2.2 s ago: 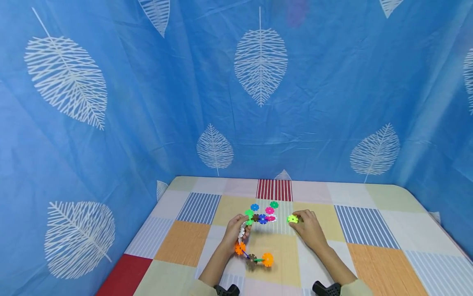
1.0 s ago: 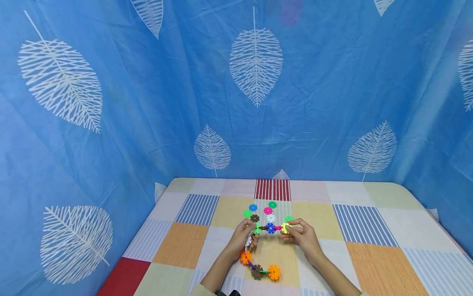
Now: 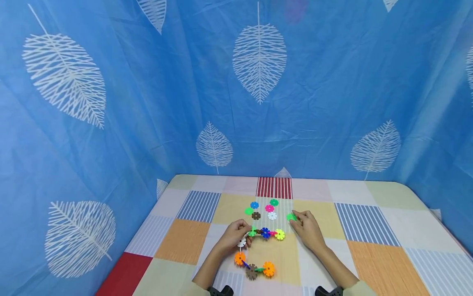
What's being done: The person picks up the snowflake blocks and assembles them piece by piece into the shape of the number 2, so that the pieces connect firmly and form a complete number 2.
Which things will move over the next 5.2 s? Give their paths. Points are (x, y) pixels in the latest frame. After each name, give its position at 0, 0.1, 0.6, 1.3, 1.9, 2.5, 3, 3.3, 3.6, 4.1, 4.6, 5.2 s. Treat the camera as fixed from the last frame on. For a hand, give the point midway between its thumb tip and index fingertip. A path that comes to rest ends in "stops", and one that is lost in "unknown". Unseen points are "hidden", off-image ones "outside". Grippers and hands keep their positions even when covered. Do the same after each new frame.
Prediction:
multicolored snowflake block chain: (251, 235) (251, 235) (251, 236) (255, 251) (255, 251) (256, 252) (243, 251) (238, 253) (238, 253) (240, 253) stops
yellow snowflake block: (280, 235) (280, 235) (279, 233) (278, 232) (277, 233) (278, 233) (265, 235) (259, 235) (259, 235) (264, 234) stops
light green snowflake block: (291, 217) (291, 217) (291, 223) (288, 229) (285, 232) (284, 233) (273, 234) (267, 236) (267, 235) (271, 234) stops
brown snowflake block: (256, 215) (256, 215) (256, 215) (256, 215) (256, 215) (256, 215) (256, 215) (256, 215) (259, 217) (281, 229) (280, 232) (278, 232)
left hand: (253, 231) (252, 231) (258, 222) (281, 234) (280, 235) (282, 236) (269, 236) (263, 237) (262, 237) (266, 236) stops
right hand: (294, 218) (293, 218) (292, 222) (290, 231) (287, 234) (287, 236) (277, 218) (260, 214) (263, 216) (284, 227) (283, 233) (282, 234)

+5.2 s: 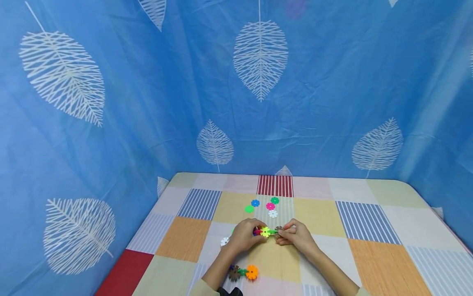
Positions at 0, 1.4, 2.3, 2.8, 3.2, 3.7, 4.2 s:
multicolored snowflake block chain: (242, 252) (244, 219) (243, 221) (243, 221) (243, 221) (243, 221) (260, 219)
yellow snowflake block: (265, 232) (263, 234) (235, 246) (235, 247) (235, 247) (234, 248) (255, 243)
light green snowflake block: (273, 233) (269, 239) (232, 254) (232, 255) (232, 255) (232, 255) (253, 251)
brown snowflake block: (279, 231) (275, 245) (228, 262) (228, 263) (228, 263) (228, 263) (252, 259)
light green snowflake block: (249, 209) (249, 209) (249, 209) (249, 209) (249, 208) (262, 206) (296, 210)
light blue snowflake block: (255, 202) (255, 202) (255, 202) (255, 202) (256, 201) (268, 201) (303, 206)
dark green snowflake block: (275, 200) (275, 200) (275, 200) (276, 200) (276, 201) (281, 200) (318, 208)
left hand: (269, 234) (221, 225) (212, 209) (212, 209) (213, 209) (217, 212) (233, 211)
right hand: (283, 232) (272, 246) (236, 264) (259, 206) (249, 206) (263, 202) (298, 207)

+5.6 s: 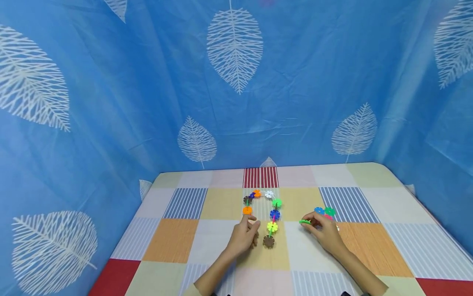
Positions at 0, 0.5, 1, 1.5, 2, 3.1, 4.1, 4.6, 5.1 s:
light green snowflake block: (305, 222) (291, 229) (277, 233) (276, 234) (272, 234) (271, 233) (270, 230) stops
light blue snowflake block: (319, 210) (319, 210) (319, 210) (319, 210) (319, 210) (318, 211) (278, 230) stops
left hand: (260, 221) (269, 237) (270, 235) (268, 234) (269, 235) (265, 232) stops
right hand: (305, 225) (293, 232) (281, 235) (280, 235) (277, 236) (319, 213) (280, 230) stops

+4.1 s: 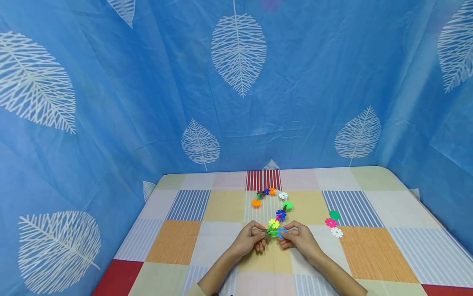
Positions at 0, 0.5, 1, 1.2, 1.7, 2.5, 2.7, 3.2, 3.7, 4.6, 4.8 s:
dark green snowflake block: (335, 215) (335, 215) (335, 215) (335, 215) (334, 214) (288, 229) stops
right hand: (283, 233) (283, 232) (282, 233) (287, 227) (336, 214) (291, 229) stops

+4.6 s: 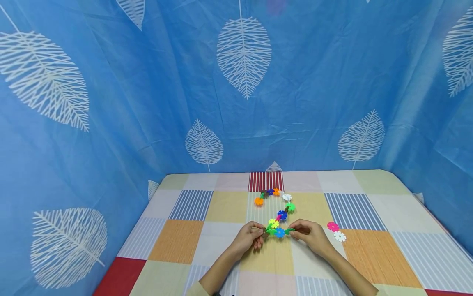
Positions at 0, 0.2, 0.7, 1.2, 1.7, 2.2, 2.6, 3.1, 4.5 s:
light blue snowflake block: (280, 233) (280, 236) (280, 236) (279, 236) (278, 235) (277, 236) (276, 236) (275, 234) (270, 236)
dark green snowflake block: (290, 231) (290, 233) (290, 233) (288, 233) (285, 234) (284, 234) (284, 236) (284, 235) (281, 237)
pink snowflake block: (333, 226) (333, 226) (333, 226) (333, 226) (333, 226) (333, 226) (333, 226) (331, 224) (287, 238)
left hand: (265, 231) (267, 232) (280, 231) (284, 238) (283, 237) (282, 238) (282, 238) (277, 227) (282, 238)
right hand: (292, 233) (292, 234) (293, 235) (292, 235) (288, 236) (286, 235) (323, 218) (334, 225) (291, 235)

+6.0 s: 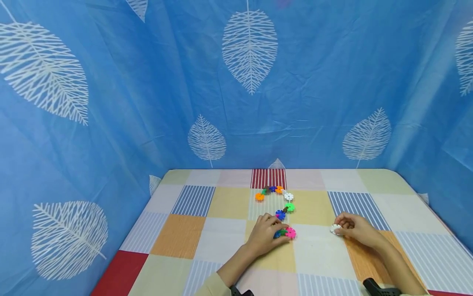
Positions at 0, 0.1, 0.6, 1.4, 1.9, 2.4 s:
white snowflake block: (336, 229) (324, 227) (300, 230) stops
left hand: (292, 235) (291, 235) (290, 233) (290, 234) (290, 234) (265, 232)
right hand: (337, 230) (326, 227) (301, 231) stops

